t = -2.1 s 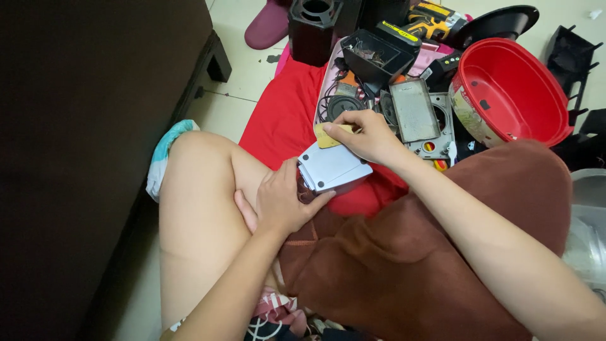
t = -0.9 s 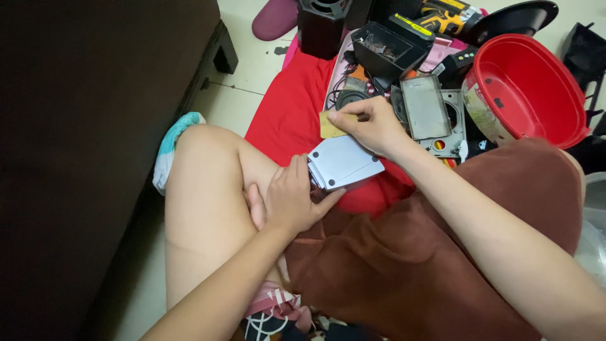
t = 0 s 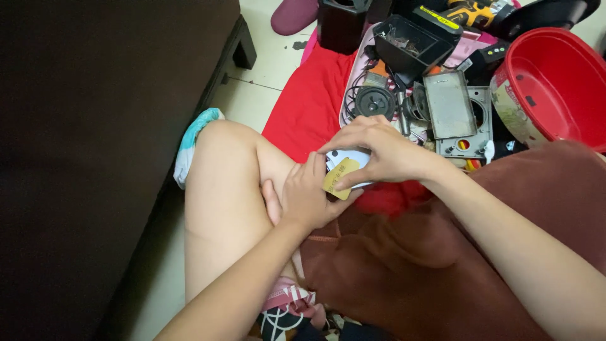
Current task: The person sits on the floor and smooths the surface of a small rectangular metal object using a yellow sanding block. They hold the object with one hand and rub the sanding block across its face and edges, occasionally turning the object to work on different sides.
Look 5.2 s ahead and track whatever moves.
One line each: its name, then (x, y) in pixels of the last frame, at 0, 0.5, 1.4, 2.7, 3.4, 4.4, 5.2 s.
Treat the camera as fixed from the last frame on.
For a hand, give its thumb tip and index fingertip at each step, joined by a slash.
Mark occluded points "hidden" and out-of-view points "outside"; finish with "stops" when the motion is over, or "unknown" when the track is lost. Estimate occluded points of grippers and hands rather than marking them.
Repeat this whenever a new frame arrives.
small silver-gray speaker housing: (350, 168) (357, 167) (364, 164) (370, 176) stops
yellow sandpaper piece: (340, 178) (344, 147) (378, 144) (366, 149) (359, 152) (360, 152) (350, 172)
left hand: (360, 190)/(328, 163) (361, 192)/(328, 160) (366, 206)/(315, 136) (325, 172)/(319, 173) (329, 170)/(319, 173) (324, 171)/(320, 172) (321, 178)/(320, 174)
right hand: (338, 193)/(327, 152) (343, 148)/(343, 136) (379, 136)/(372, 139) (366, 150)/(372, 147) (358, 154)/(364, 156) (362, 155)/(367, 149) (342, 170)/(355, 160)

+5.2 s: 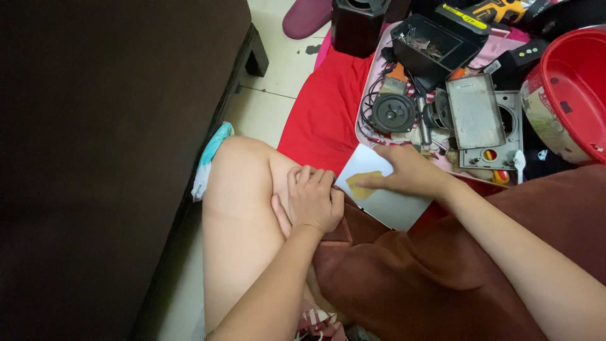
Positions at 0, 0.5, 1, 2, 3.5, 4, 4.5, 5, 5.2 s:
yellow sandpaper piece: (364, 184) (370, 168) (369, 153) (365, 147) (372, 180) (375, 173) (390, 197) (424, 192) (420, 190)
right hand: (356, 184)/(369, 171) (368, 169)/(378, 161) (366, 157)/(379, 154) (365, 152)/(380, 141) (371, 181)/(373, 151) (375, 178)/(381, 155) (392, 203)/(391, 181) (427, 195)/(416, 179) (420, 193)/(406, 175)

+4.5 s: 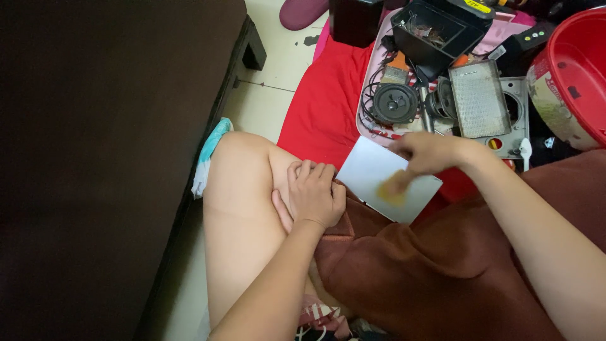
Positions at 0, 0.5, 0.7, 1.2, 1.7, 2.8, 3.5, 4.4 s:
yellow sandpaper piece: (394, 189) (428, 184) (424, 182) (377, 193) (373, 173) (380, 187) (380, 191) (380, 182)
right hand: (396, 196)/(395, 174) (431, 186)/(420, 170) (424, 184)/(410, 167) (375, 200)/(377, 168) (375, 178)/(384, 155) (379, 185)/(388, 165) (382, 196)/(382, 166) (380, 188)/(384, 159)

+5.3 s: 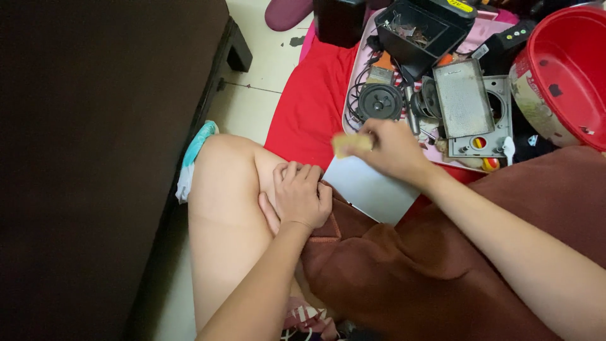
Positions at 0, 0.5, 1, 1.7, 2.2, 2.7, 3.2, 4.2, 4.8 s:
yellow sandpaper piece: (350, 145) (333, 154) (339, 168) (335, 159) (370, 178) (380, 155) (357, 178) (347, 173) (353, 158)
right hand: (346, 151)/(362, 139) (326, 158)/(351, 142) (333, 180)/(351, 152) (327, 166)/(349, 152) (372, 188)/(377, 171) (381, 165)/(387, 155) (359, 191)/(361, 161) (345, 184)/(358, 156) (348, 172)/(364, 149)

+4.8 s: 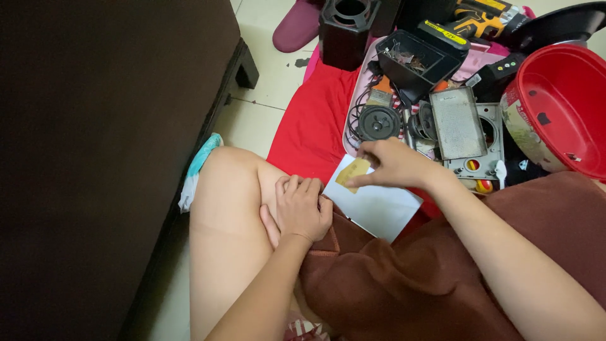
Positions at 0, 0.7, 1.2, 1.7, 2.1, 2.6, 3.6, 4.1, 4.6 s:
yellow sandpaper piece: (352, 174) (349, 179) (371, 195) (350, 189) (369, 202) (351, 182) (346, 184) (350, 168) (357, 165)
right hand: (347, 187)/(363, 165) (345, 192)/(355, 165) (374, 211)/(369, 172) (354, 200)/(358, 172) (374, 219)/(368, 179) (351, 196)/(358, 169) (348, 197)/(352, 163) (346, 182)/(358, 162) (354, 176)/(365, 159)

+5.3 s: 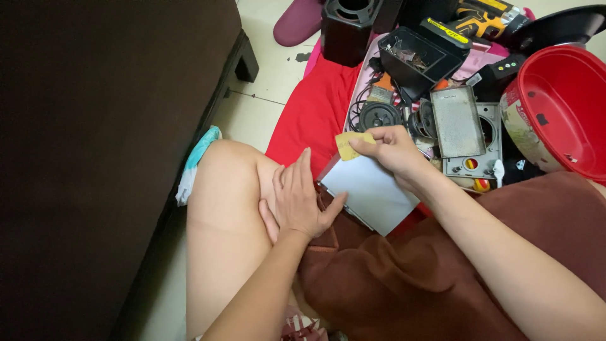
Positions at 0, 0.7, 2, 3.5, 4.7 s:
small silver-gray speaker housing: (370, 191) (373, 170) (370, 189) stops
yellow sandpaper piece: (353, 145) (390, 128) (373, 149) (365, 186) (378, 177)
left hand: (344, 192)/(307, 150) (357, 211)/(321, 157) (328, 187)/(322, 191) stops
right hand: (354, 142)/(357, 149) (384, 115)/(392, 131) (362, 149)/(380, 162) (354, 195)/(361, 186) (360, 182)/(359, 177)

